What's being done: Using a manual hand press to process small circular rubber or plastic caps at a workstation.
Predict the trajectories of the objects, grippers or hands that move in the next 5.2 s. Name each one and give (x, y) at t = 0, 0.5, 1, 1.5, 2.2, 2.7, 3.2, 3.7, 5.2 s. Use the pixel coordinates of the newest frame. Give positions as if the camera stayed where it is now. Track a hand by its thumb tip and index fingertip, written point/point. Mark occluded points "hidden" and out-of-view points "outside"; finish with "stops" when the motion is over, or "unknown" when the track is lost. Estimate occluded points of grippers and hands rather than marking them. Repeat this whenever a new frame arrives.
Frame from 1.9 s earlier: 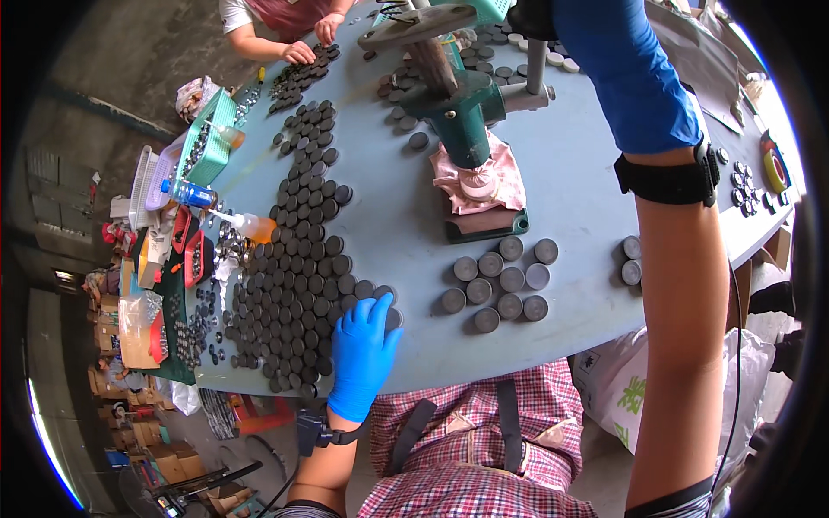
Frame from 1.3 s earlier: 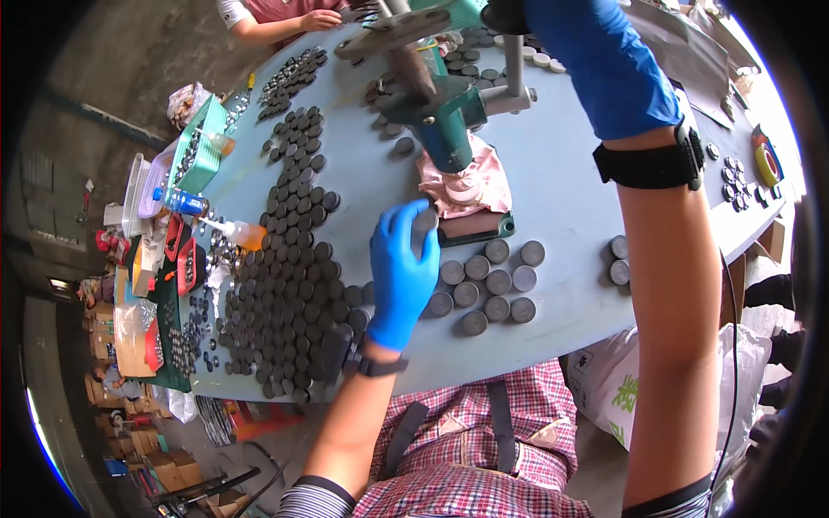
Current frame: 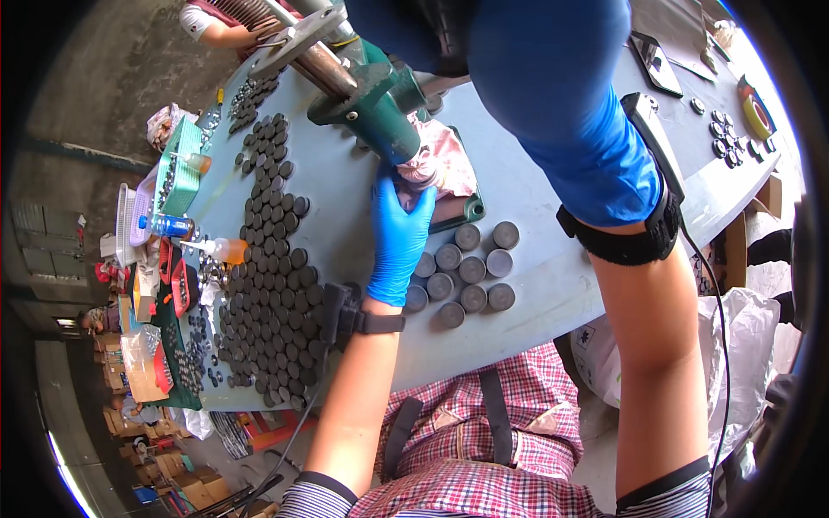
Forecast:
hand press lever with black knob: (434, 32) (409, 1) outside outside (431, 12) (418, 20) outside outside (427, 36)
dark round cap: (416, 184) (379, 202) (415, 257) stops
dark round cap: hidden hidden (350, 293) (396, 179) (412, 181) (405, 182) (417, 281) stops
dark round cap: (301, 206) (301, 206) (301, 206) (301, 206) (301, 206) (301, 206) (301, 206) (311, 211) (408, 184)
left hand: (437, 185)/(411, 155) (402, 206)/(383, 185) (367, 298)/(340, 267) (404, 183)/(391, 160) (440, 185)/(418, 153) (438, 176)/(417, 146) (375, 247)/(359, 212) (316, 220)/(312, 197) (441, 189)/(414, 150)

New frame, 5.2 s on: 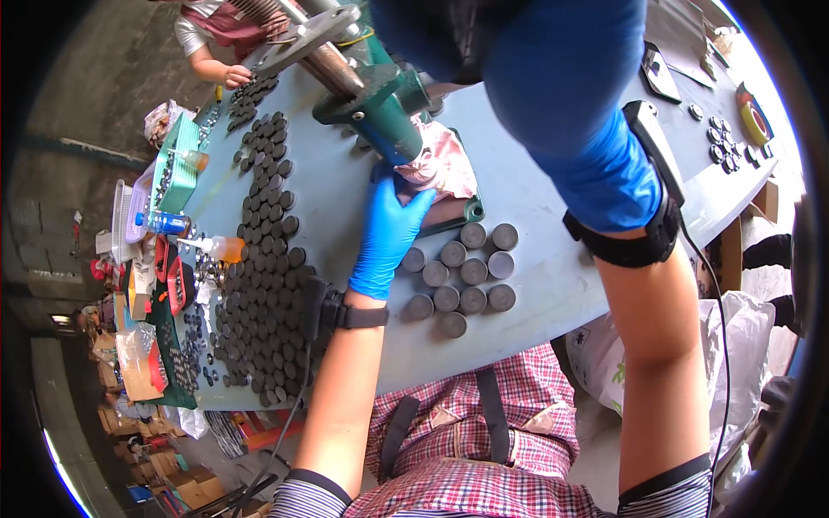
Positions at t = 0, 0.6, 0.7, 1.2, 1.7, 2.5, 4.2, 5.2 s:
hand press lever with black knob: (447, 39) (429, 14) (415, 13) outside outside outside outside (436, 60)
dark round cap: (408, 184) (389, 254) stops
dark round cap: (290, 225) (290, 225) (299, 221) (351, 198) (400, 181) (421, 187) (352, 272) (352, 272)
dark round cap: (286, 199) (286, 199) (286, 199) (286, 199) (286, 199) (286, 199) (323, 193) (403, 188)
left hand: (441, 189)/(414, 151) (380, 252)/(365, 221) (336, 229)/(314, 211) (362, 207)/(355, 186) (430, 183)/(404, 145) (420, 188)/(408, 165) (351, 197)/(337, 182) (440, 183)/(412, 144)

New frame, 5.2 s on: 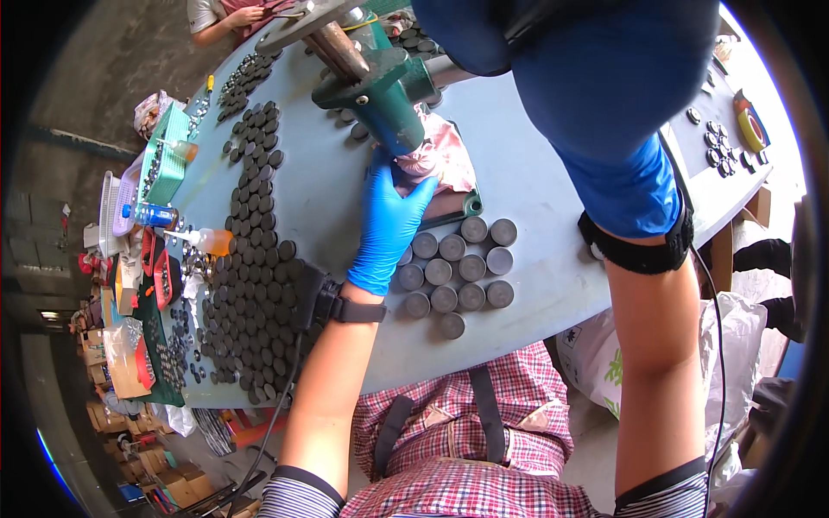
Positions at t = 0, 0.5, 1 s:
hand press lever with black knob: (473, 36) outside outside
dark round cap: (407, 179) (340, 236) (331, 233)
left hand: (436, 177)/(409, 137) (385, 252)/(377, 217) (293, 174)/(290, 159)

